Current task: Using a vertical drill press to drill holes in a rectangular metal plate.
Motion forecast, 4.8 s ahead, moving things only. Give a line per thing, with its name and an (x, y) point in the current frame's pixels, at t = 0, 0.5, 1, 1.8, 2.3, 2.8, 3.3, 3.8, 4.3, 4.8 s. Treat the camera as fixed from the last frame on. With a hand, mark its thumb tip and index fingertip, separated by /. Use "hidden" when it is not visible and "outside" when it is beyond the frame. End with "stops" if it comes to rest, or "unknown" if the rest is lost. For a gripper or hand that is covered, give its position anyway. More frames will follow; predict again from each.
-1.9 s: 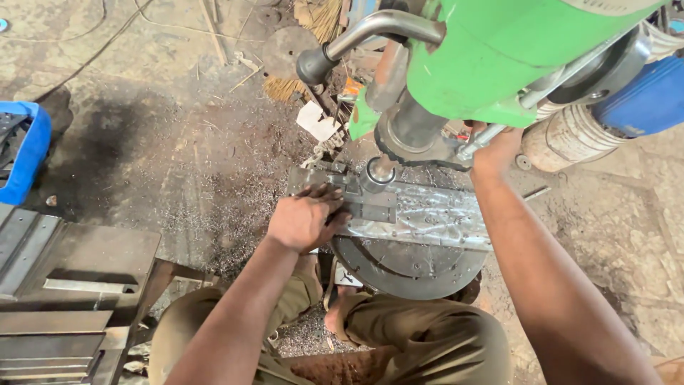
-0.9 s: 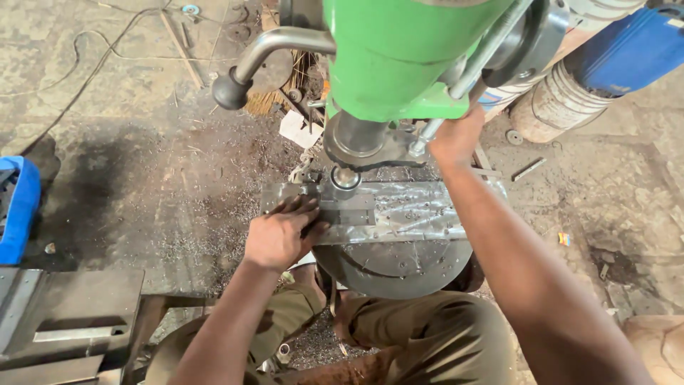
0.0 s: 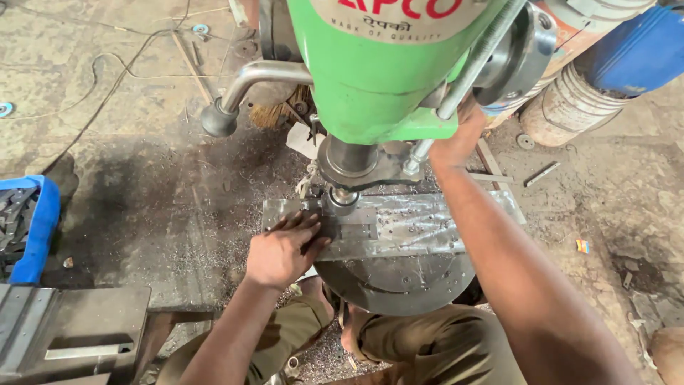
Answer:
small rectangular metal plate: (349, 216) (348, 216) (342, 219) (338, 219) (338, 221) (336, 212) stops
drill press feed handle: (470, 98) (471, 103) hidden hidden (459, 136) hidden hidden hidden hidden hidden
left hand: (325, 240)/(317, 224) (324, 241)/(317, 225) (323, 242)/(316, 225) (322, 243)/(316, 224) (323, 244)/(316, 224) (309, 231)/(299, 214) (307, 233)/(299, 216) (307, 230)/(298, 214) (310, 236)/(297, 215) (303, 235)/(291, 217)
right hand: (435, 96)/(444, 92) (438, 96)/(445, 95) (450, 90)/(459, 84) (416, 94)/(419, 84) (431, 156)/(441, 140) unknown

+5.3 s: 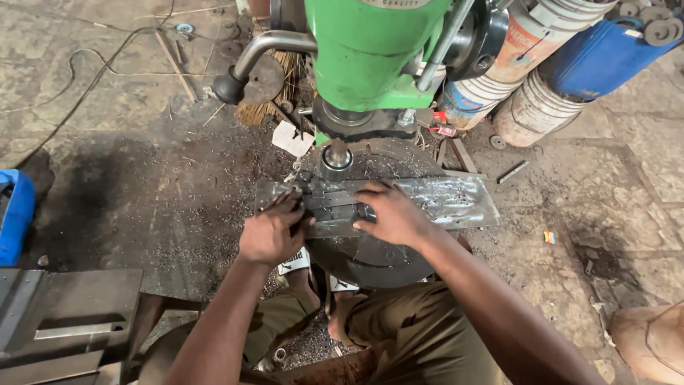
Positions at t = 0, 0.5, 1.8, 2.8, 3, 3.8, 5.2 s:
small rectangular metal plate: (338, 198) (338, 201) (366, 213) (397, 189) (370, 215) (365, 213) hidden
left hand: (310, 222)/(299, 211) (313, 229)/(303, 203) (323, 235)/(291, 173) (310, 212)/(277, 170) (308, 211)/(274, 170) (304, 210)/(270, 168) (311, 212)/(275, 169)
right hand: (355, 227)/(355, 196) (355, 228)/(356, 196) (385, 234)/(384, 204) (414, 199)/(415, 198) (396, 215)/(398, 215) (385, 214)/(387, 208) (369, 234)/(368, 228)

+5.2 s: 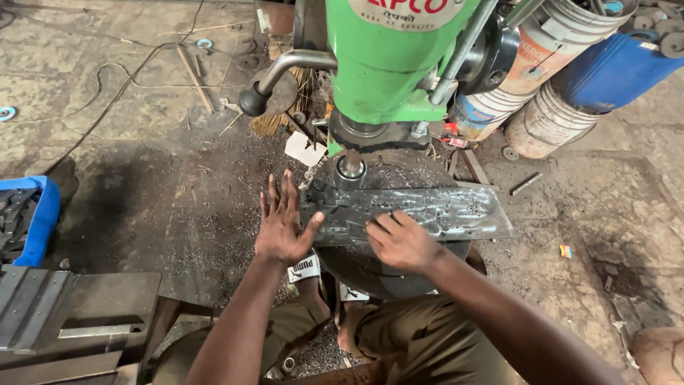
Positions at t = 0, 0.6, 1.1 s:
right hand: (380, 237)/(379, 230) (395, 191)/(398, 189) (384, 171)/(384, 165)

